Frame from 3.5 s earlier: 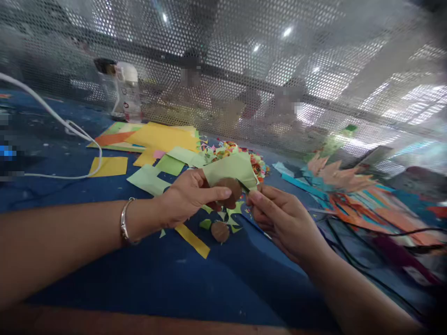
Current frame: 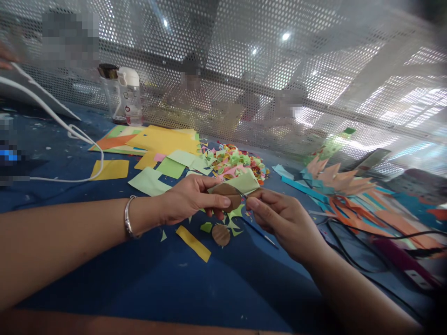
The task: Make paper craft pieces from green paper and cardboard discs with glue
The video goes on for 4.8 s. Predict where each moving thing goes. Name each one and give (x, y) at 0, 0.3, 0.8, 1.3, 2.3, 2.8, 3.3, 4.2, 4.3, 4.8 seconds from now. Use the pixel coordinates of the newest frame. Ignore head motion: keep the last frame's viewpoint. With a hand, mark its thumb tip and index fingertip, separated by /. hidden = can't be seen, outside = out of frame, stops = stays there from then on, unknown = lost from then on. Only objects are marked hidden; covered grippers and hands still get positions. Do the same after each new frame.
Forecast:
brown cardboard disc: (226, 196) (229, 199) (225, 200) (224, 202) (224, 202) (224, 203) (224, 204) (233, 202) (233, 202) (227, 200)
light green paper piece: (243, 182) (244, 185) (244, 189) (242, 192) (240, 195) (240, 197) hidden hidden hidden hidden
left hand: (235, 204)/(233, 204) (237, 208)/(235, 206) (233, 210)/(233, 208) (229, 214)/(234, 212) (226, 216)/(234, 212) (226, 216)/(231, 214) (227, 219)/(231, 216) (238, 207)/(236, 214) (238, 205)/(238, 211) (231, 203)/(231, 211)
right hand: (248, 199)/(247, 214) (247, 200)/(247, 215) (246, 202)/(246, 217) (244, 204)/(247, 218) (243, 203)/(243, 217) (243, 203)/(242, 217) (245, 203)/(247, 217) (239, 204)/(244, 209) (239, 203)/(243, 207) (246, 199)/(246, 215)

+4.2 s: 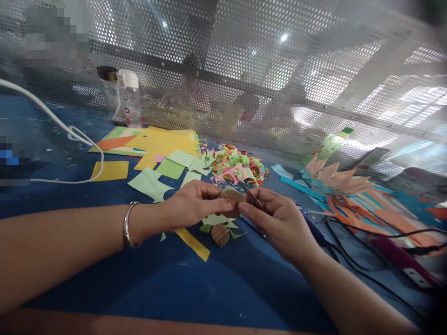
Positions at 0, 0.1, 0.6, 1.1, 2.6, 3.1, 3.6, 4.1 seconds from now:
brown cardboard disc: (232, 202) (232, 202) (226, 200) (229, 203) (226, 205) (224, 205) (223, 205) hidden
small dark snip scissors: (252, 197) (252, 197) (243, 197) (243, 199) (242, 203) (242, 203) (247, 197) (242, 213)
left hand: (237, 207)/(235, 214) (237, 204)/(237, 211) (230, 203)/(230, 211) (232, 207)/(230, 218) (231, 212)/(229, 220) (229, 215)/(222, 219) (231, 210)/(220, 212) (217, 199)/(186, 200)
right hand: (237, 204)/(242, 209) (237, 203)/(242, 207) (244, 199)/(245, 215) (244, 202)/(248, 220) (244, 204)/(253, 225) (243, 205)/(255, 226) (252, 193)/(255, 211) (230, 217)/(251, 227)

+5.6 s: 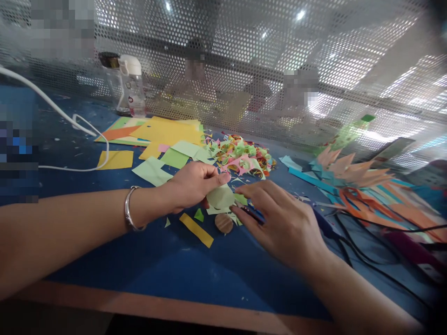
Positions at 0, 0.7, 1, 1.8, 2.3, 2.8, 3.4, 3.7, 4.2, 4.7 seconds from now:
light green paper piece: (221, 197) (228, 193) (228, 190) (230, 192) (227, 190) (224, 183) (220, 187) (221, 184) (221, 183) (220, 186)
small dark snip scissors: (251, 212) (261, 213) (261, 206) hidden hidden hidden hidden hidden hidden hidden
left hand: (234, 177)/(217, 191) (236, 184)/(235, 197) (230, 185)/(229, 198) (232, 195)/(227, 199) (231, 190)/(225, 194) (222, 181)/(219, 186) (226, 191)/(221, 191) (225, 187)/(219, 186) stops
right hand: (237, 205)/(237, 196) (238, 202)/(237, 207) (239, 195)/(240, 202) (235, 195)/(237, 204) (231, 190)/(236, 193) (220, 185)/(224, 192) (222, 190)/(231, 204) (227, 186)/(232, 200) (229, 184)/(230, 197) (229, 185)/(233, 202)

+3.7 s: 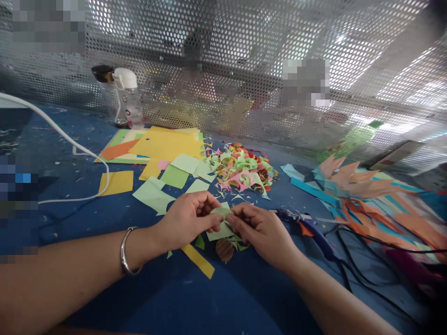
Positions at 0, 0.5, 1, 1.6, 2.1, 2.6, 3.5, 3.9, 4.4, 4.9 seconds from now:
left hand: (226, 220)/(220, 216) (228, 220)/(221, 213) (226, 219)/(223, 214) (228, 221)/(220, 219) (225, 225)/(223, 219) (225, 228)/(219, 225) (233, 217)/(213, 212) (230, 220)/(221, 212) (232, 220)/(225, 216) (230, 225)/(224, 223)
right hand: (228, 216)/(233, 229) (230, 214)/(232, 226) (230, 216)/(234, 231) (230, 216)/(234, 232) (227, 219)/(231, 233) (228, 219)/(237, 233) (230, 226)/(223, 224) (231, 226)/(228, 230) (231, 221)/(231, 227) (230, 222)/(231, 227)

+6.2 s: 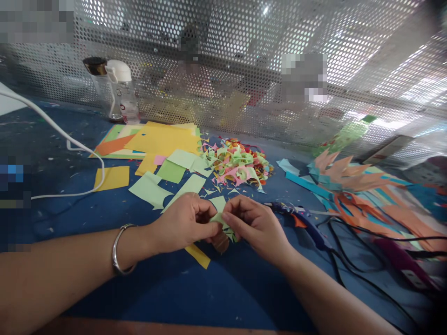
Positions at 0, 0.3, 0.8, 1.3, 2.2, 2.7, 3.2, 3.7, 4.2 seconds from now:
light green paper piece: (219, 220) (219, 220) (219, 223) (223, 221) (212, 207) (222, 211) (221, 205) (215, 202) (218, 206)
small dark snip scissors: hidden hidden hidden hidden (234, 222) (232, 225) (238, 221) (233, 211) (231, 212)
left hand: (222, 228)/(213, 233) (231, 230)/(216, 233) (229, 233)/(215, 235) (230, 232)/(220, 237) (219, 209)/(212, 210) (227, 213)/(220, 217) (226, 209)/(216, 212) (223, 205)/(213, 206) (224, 211)/(217, 212)
right hand: (222, 215)/(226, 222) (222, 214)/(226, 221) (220, 216)/(227, 224) (225, 211)/(232, 224) (242, 230)/(245, 234) (231, 219)/(245, 231) (232, 209)/(229, 223) (236, 209)/(235, 220) (231, 217)/(234, 227)

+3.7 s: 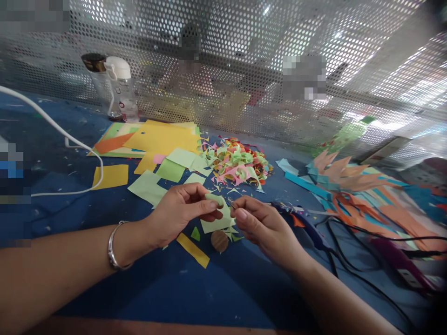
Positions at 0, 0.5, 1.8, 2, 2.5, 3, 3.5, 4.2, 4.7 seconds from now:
light green paper piece: (215, 201) (218, 205) (219, 206) (220, 208) (215, 204) (214, 205) (220, 209) (227, 214) (223, 213)
small dark snip scissors: (233, 210) (230, 211) (231, 213) (231, 213) (239, 208) (235, 218) (239, 222) (252, 230) (246, 231)
left hand: (222, 205)/(213, 205) (224, 210)/(216, 211) (222, 213)/(213, 215) (224, 215)/(214, 216) (222, 208)/(215, 213) (221, 206)/(213, 213) (224, 210)/(214, 218) (231, 218)/(214, 226) (225, 215)/(221, 210)
right hand: (235, 208)/(234, 219) (231, 216)/(233, 226) (232, 217)/(234, 229) (231, 217)/(232, 229) (231, 211)/(242, 216) (230, 223)/(242, 225) (227, 220)/(236, 219) (228, 220)/(233, 234) (229, 223)/(233, 236)

